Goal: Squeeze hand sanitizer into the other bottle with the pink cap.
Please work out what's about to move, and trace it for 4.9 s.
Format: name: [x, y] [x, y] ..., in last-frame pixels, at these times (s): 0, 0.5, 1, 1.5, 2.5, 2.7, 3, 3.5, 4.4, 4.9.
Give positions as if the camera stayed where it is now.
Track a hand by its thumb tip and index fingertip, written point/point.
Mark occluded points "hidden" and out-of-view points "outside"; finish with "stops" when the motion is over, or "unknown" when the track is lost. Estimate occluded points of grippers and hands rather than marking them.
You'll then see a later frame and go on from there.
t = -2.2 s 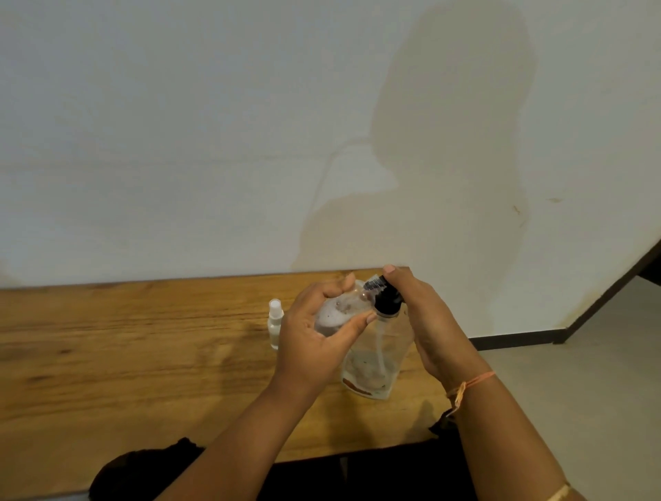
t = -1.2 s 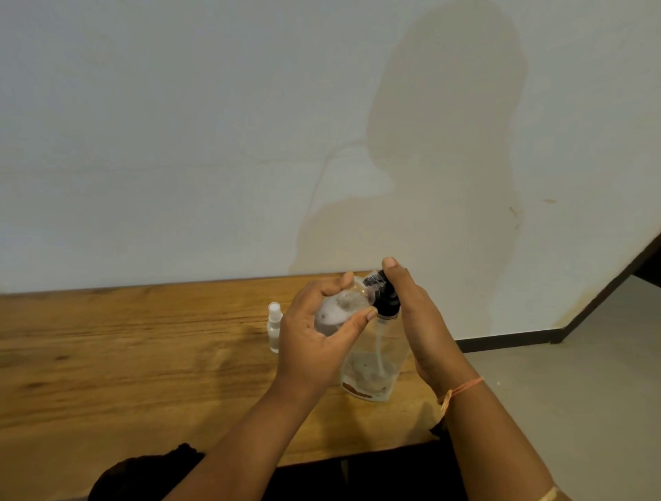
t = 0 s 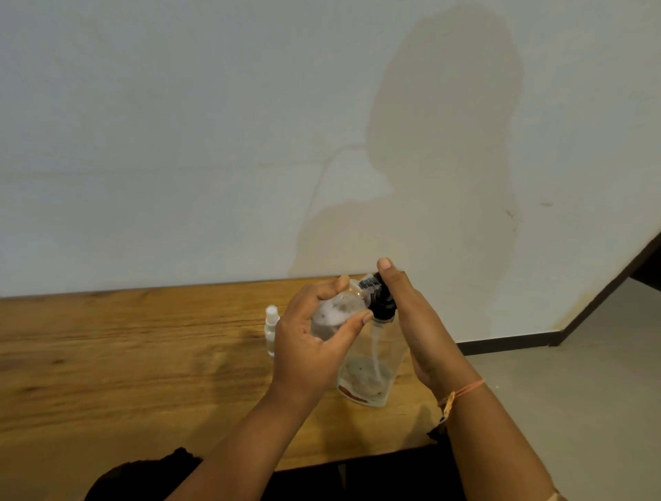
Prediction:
small clear plastic bottle: [338, 310] [338, 314] [337, 318] [338, 316] [334, 312] [334, 312] [334, 320] [333, 319] [333, 316] [332, 322]
left hand: [370, 313]/[354, 280] [367, 314]/[348, 280] [366, 321]/[345, 287] [364, 316]/[345, 283] [362, 313]/[345, 282] [362, 310]/[344, 279] [361, 322]/[342, 288] [365, 320]/[344, 287] [358, 319]/[339, 286] [358, 323]/[339, 288]
right hand: [382, 257]/[350, 276] [377, 262]/[351, 289] [373, 267]/[352, 291] [373, 266]/[353, 285] [374, 262]/[349, 281] [373, 261]/[350, 279] [373, 270]/[357, 293] [370, 271]/[353, 289] [369, 265]/[343, 291] [366, 272]/[349, 290]

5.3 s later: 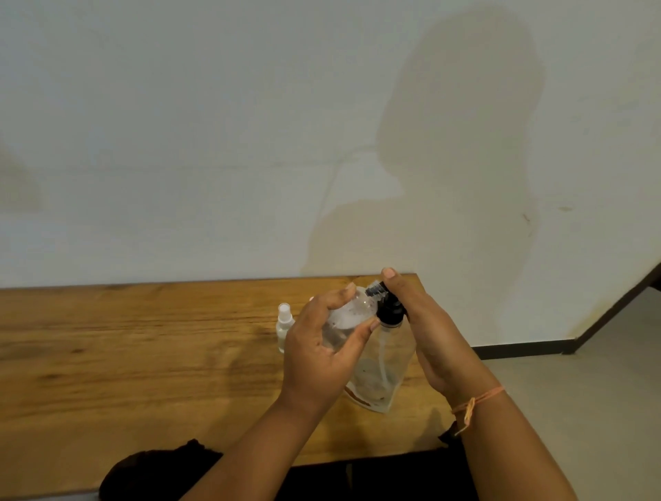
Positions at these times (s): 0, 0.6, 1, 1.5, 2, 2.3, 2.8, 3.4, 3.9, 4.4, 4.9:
right hand: [386, 266]/[364, 281] [387, 267]/[363, 286] [389, 267]/[360, 287] [383, 273]/[364, 294] [379, 274]/[363, 294] [391, 269]/[359, 287] [387, 270]/[361, 289] [381, 273]/[357, 297] [379, 273]/[358, 293] [377, 276]/[358, 299] [382, 271]/[354, 296]

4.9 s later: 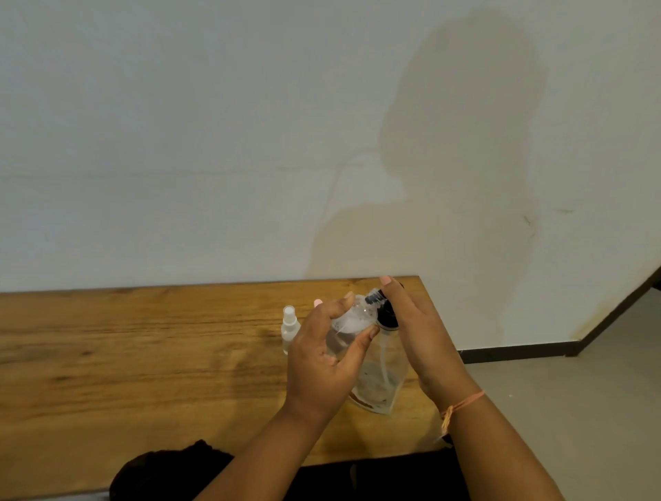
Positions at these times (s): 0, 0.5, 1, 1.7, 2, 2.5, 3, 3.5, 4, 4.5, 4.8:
right hand: [384, 272]/[358, 296] [387, 269]/[365, 291] [393, 266]/[361, 287] [391, 266]/[361, 292] [391, 271]/[364, 292] [389, 272]/[363, 291] [377, 274]/[364, 288] [382, 269]/[363, 297] [383, 267]/[357, 287] [381, 270]/[363, 283] [379, 273]/[361, 290]

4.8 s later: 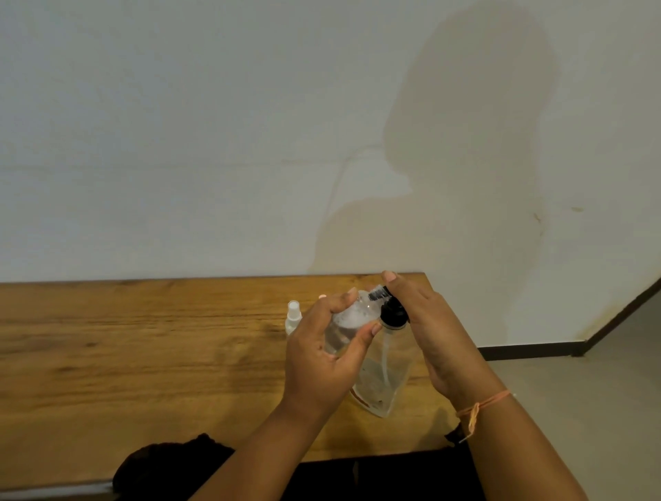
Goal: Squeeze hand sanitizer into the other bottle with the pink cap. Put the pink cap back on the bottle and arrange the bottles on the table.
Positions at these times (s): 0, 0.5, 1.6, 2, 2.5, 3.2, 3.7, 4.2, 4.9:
small clear plastic bottle: [350, 319] [350, 314] [254, 311] [248, 322] [251, 327] [254, 331] [259, 330] [287, 341] [288, 339]
pink spray cap with dip tube: hidden hidden [316, 393] [316, 393] [319, 372] [321, 350] [316, 341] [308, 331] [308, 326]
left hand: [377, 321]/[359, 286] [375, 316]/[354, 279] [278, 312]/[261, 282] [281, 322]/[242, 301] [278, 324]/[242, 305] [277, 338]/[251, 313] [278, 337]/[260, 316] [303, 358]/[297, 326] [307, 353]/[298, 327]
right hand: [389, 268]/[369, 285] [392, 261]/[371, 279] [418, 259]/[399, 263] [310, 329]/[302, 316] [309, 380]/[306, 370] [305, 349]/[301, 324] [296, 338]/[288, 318] [303, 328]/[291, 313] [302, 327]/[296, 295]

